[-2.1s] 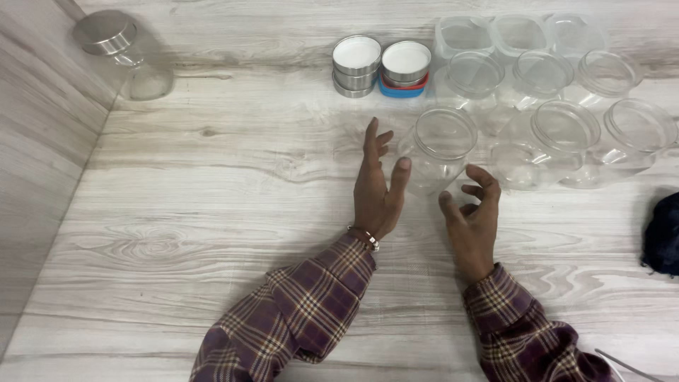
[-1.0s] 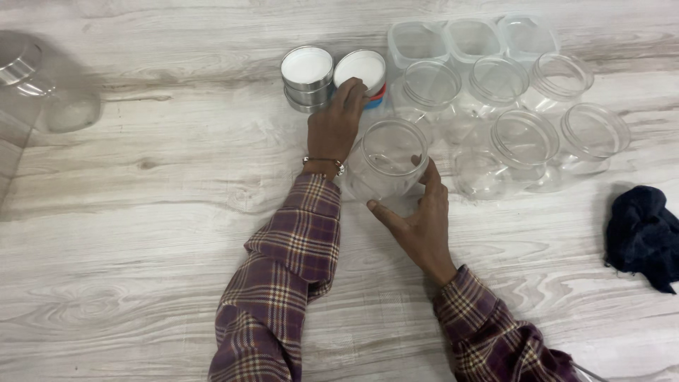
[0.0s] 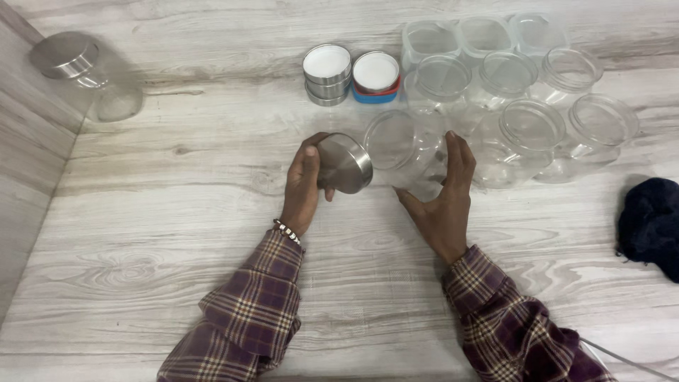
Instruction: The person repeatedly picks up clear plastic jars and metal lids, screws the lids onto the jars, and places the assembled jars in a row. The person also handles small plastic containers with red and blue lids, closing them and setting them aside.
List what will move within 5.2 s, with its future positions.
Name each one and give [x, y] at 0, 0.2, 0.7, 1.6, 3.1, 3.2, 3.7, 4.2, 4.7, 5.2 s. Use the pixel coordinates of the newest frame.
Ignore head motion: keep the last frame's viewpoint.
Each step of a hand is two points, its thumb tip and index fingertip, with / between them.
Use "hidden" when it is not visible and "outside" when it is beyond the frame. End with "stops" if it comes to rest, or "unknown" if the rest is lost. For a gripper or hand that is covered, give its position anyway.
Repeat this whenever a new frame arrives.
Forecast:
clear plastic jar: [408, 154] [397, 160] [400, 160] [401, 164] [384, 176] [383, 181] [378, 179] [374, 180] [378, 188] [378, 190]
round metal lid: [344, 162] [355, 168] [351, 170] [351, 172] [339, 169] [337, 173] [331, 175] [328, 173] [333, 177] [334, 179]
left hand: [311, 148]/[332, 138] [325, 149]/[344, 143] [333, 151]/[346, 146] [356, 169]/[349, 139] [334, 155]/[340, 142] [331, 161]/[341, 132] [321, 160]/[341, 139] [316, 157]/[338, 136] [315, 158]/[344, 145] [319, 162]/[345, 145]
right hand: [396, 191]/[451, 135] [401, 194]/[418, 144] [399, 194]/[403, 161] [400, 194]/[403, 161] [421, 176]/[415, 150] [420, 174]/[411, 164] [415, 181]/[440, 141] [415, 184]/[419, 155] [434, 164]/[426, 200] [428, 173]/[421, 205]

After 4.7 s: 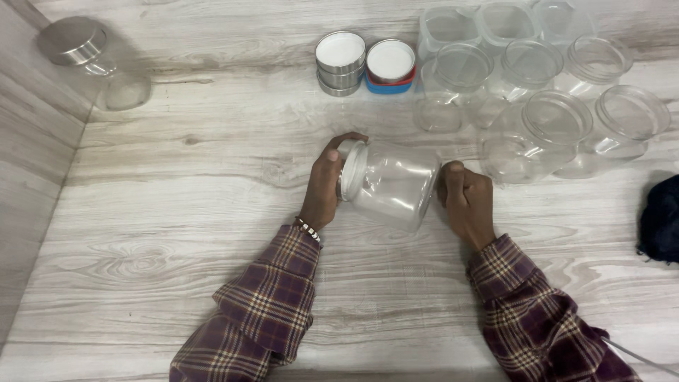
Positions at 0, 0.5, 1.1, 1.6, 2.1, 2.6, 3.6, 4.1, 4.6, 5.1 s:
clear plastic jar: [394, 183] [393, 185] [386, 172] [386, 168] [375, 171] [387, 178] [398, 168] [385, 157] [370, 153] [327, 138]
round metal lid: [350, 170] [352, 172] [348, 151] [347, 153] [377, 146] [388, 156] [399, 142] [388, 131] [373, 124] [328, 110]
left hand: [333, 150]/[361, 137] [337, 154]/[362, 137] [334, 152]/[317, 116] [359, 180]/[298, 113] [386, 188]/[336, 115] [395, 193]/[361, 126] [402, 187]/[360, 143] [405, 187]/[341, 138] [399, 181]/[332, 145] [361, 157]/[292, 117]
right hand: [453, 159]/[442, 196] [445, 168]/[436, 201] [426, 175]/[422, 150] [425, 177]/[422, 146] [402, 202]/[409, 173] [391, 220]/[421, 150] [398, 196]/[435, 161] [402, 191]/[420, 170] [402, 191]/[409, 173] [393, 208]/[395, 182]

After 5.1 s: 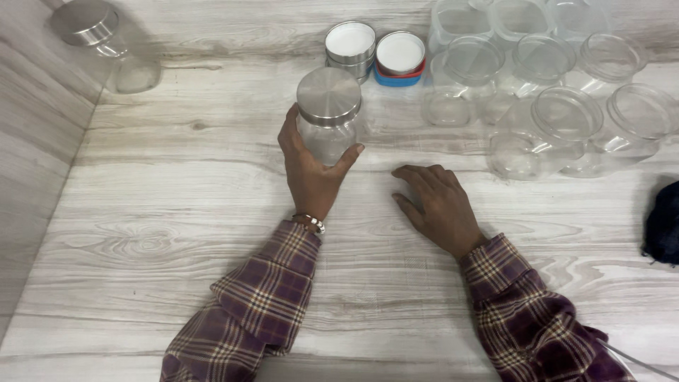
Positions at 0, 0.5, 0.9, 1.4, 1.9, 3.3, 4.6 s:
clear plastic jar: [328, 125] [248, 105] [161, 57] stops
round metal lid: [328, 95] [237, 74] [139, 25] [144, 26] [137, 23] stops
round metal lid: [400, 52] [400, 52] [400, 52] [400, 52] [400, 52] [400, 52] [402, 32]
left hand: [364, 147]/[294, 106] [277, 133]/[207, 88] [190, 85]/[119, 67] [178, 81]/[108, 66] [187, 87]/[99, 62] [283, 127]/[253, 92] [401, 62]/[397, 57]
right hand: [396, 198]/[398, 172] [336, 173]/[329, 156] [300, 164]/[298, 152] [297, 164]/[296, 155] [297, 165]/[296, 156] [300, 162]/[295, 152] [428, 189]/[428, 173]

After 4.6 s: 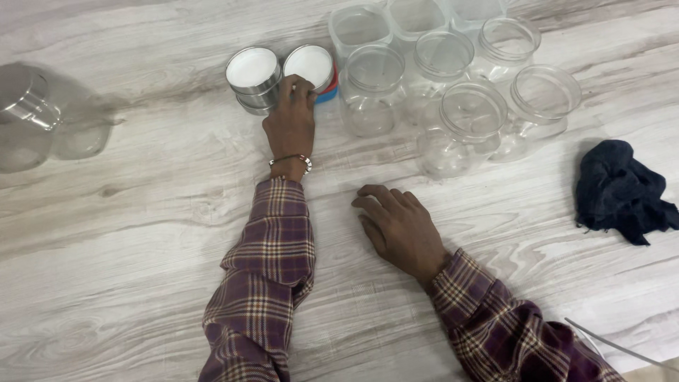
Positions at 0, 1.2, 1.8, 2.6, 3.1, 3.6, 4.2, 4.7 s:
clear plastic jar: [460, 131] [460, 131] [460, 131] [441, 137] [380, 165] [361, 164] [361, 169] [341, 151]
round metal lid: [308, 68] [323, 161] [247, 164] [243, 173] [243, 173] [243, 173] [251, 172] [255, 179]
left hand: [315, 95]/[310, 91] [337, 183]/[322, 178] [299, 192]/[282, 168] [372, 224]/[357, 182] [379, 228]/[320, 162] [353, 238]/[302, 167] [270, 190]/[246, 185] [280, 198]/[251, 186]
right hand: [362, 219]/[358, 204] [359, 230]/[357, 211] [359, 230]/[357, 215] [477, 167]/[504, 152] [420, 180]/[412, 165] [361, 220]/[391, 154] [354, 233]/[391, 154] [322, 206]/[354, 137]

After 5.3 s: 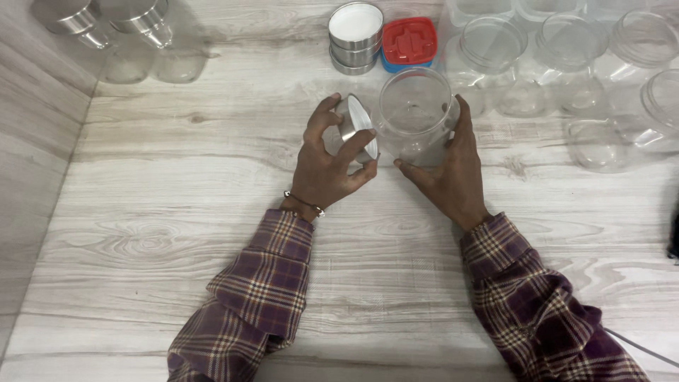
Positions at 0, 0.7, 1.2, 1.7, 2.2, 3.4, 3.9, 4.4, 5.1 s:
clear plastic jar: [415, 119] [414, 119] [411, 122] [405, 123] [392, 125] [392, 134] [402, 136] [409, 150] [403, 150]
round metal lid: [358, 128] [367, 132] [359, 130] [355, 123] [345, 125] [343, 129] [350, 133] [361, 145] [347, 136]
left hand: [375, 157]/[371, 132] [387, 160]/[357, 96] [375, 138]/[353, 86] [370, 140]/[356, 86] [356, 124]/[345, 90] [342, 121]/[340, 97] [357, 139]/[348, 98] [378, 178]/[359, 106] [351, 148]/[347, 96]
right hand: [396, 167]/[461, 96] [413, 166]/[430, 106] [423, 161]/[423, 108] [409, 165]/[431, 108] [397, 170]/[421, 115] [390, 179]/[430, 108] [407, 164]/[432, 106] [470, 141]/[432, 113] [455, 127]/[421, 159]

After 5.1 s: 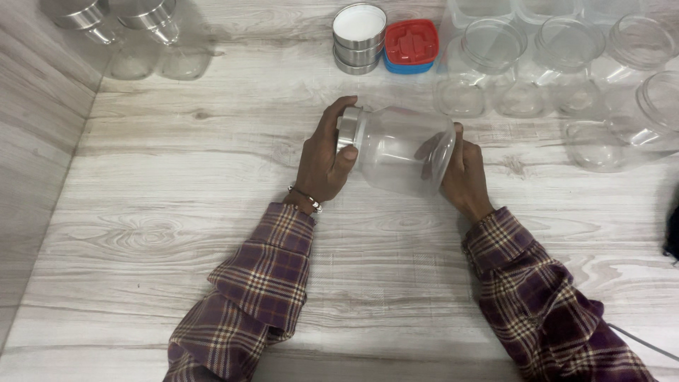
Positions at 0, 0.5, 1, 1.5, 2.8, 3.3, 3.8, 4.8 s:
clear plastic jar: [403, 150] [400, 144] [393, 135] [391, 135] [369, 129] [320, 91] [306, 84] [229, 36]
round metal lid: [348, 135] [346, 136] [338, 131] [340, 126] [369, 103] [317, 61] [300, 53] [238, 18]
left hand: [352, 146]/[348, 96] [350, 148]/[349, 96] [339, 145]/[338, 91] [342, 138]/[304, 77] [389, 159]/[339, 91] [313, 119]/[246, 74] [337, 116]/[258, 64] [242, 64]/[177, 23]
right hand: [456, 127]/[421, 159] [432, 141]/[420, 128] [417, 152]/[418, 170] [433, 149]/[444, 98] [406, 163]/[407, 121] [394, 166]/[391, 131] [352, 144]/[348, 105] [306, 134]/[295, 116]

